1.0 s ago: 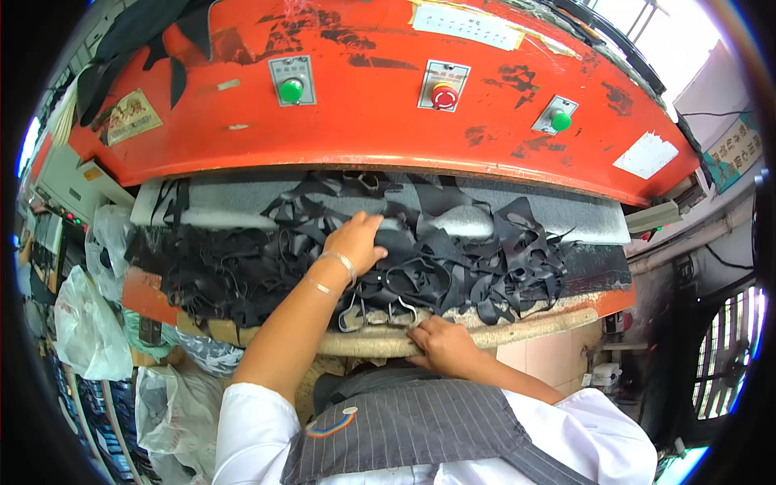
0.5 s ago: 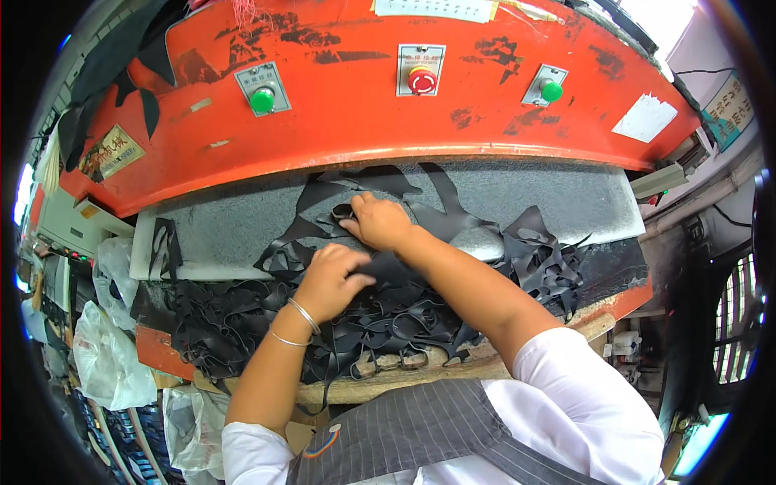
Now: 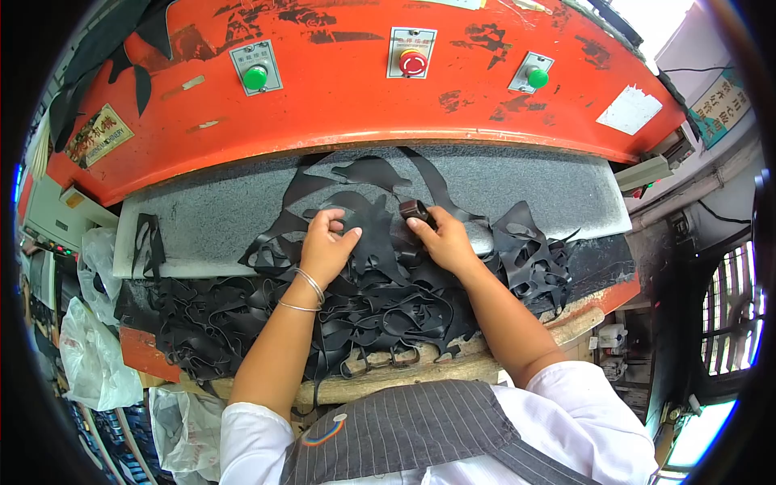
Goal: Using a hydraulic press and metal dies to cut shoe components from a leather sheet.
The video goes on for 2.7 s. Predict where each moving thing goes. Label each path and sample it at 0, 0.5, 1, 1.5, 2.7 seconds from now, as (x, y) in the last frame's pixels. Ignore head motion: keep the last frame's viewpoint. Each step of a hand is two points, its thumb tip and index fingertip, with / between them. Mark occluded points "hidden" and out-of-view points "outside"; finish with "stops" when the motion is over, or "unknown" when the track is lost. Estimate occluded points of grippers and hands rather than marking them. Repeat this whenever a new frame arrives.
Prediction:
small metal cutting die: (413, 213) (488, 224) (483, 227) (412, 201) hidden
black leather sheet with cutouts: (370, 236) (373, 226) (402, 219) (381, 211) (371, 267)
left hand: (367, 232)/(349, 215) (361, 224)/(338, 212) (362, 178)/(363, 174) (392, 248)/(391, 228) (320, 258)/(301, 280)
right hand: (417, 222)/(426, 217) (483, 233)/(495, 221) (482, 240)/(493, 220) (416, 217)/(428, 194) (578, 145)/(609, 136)

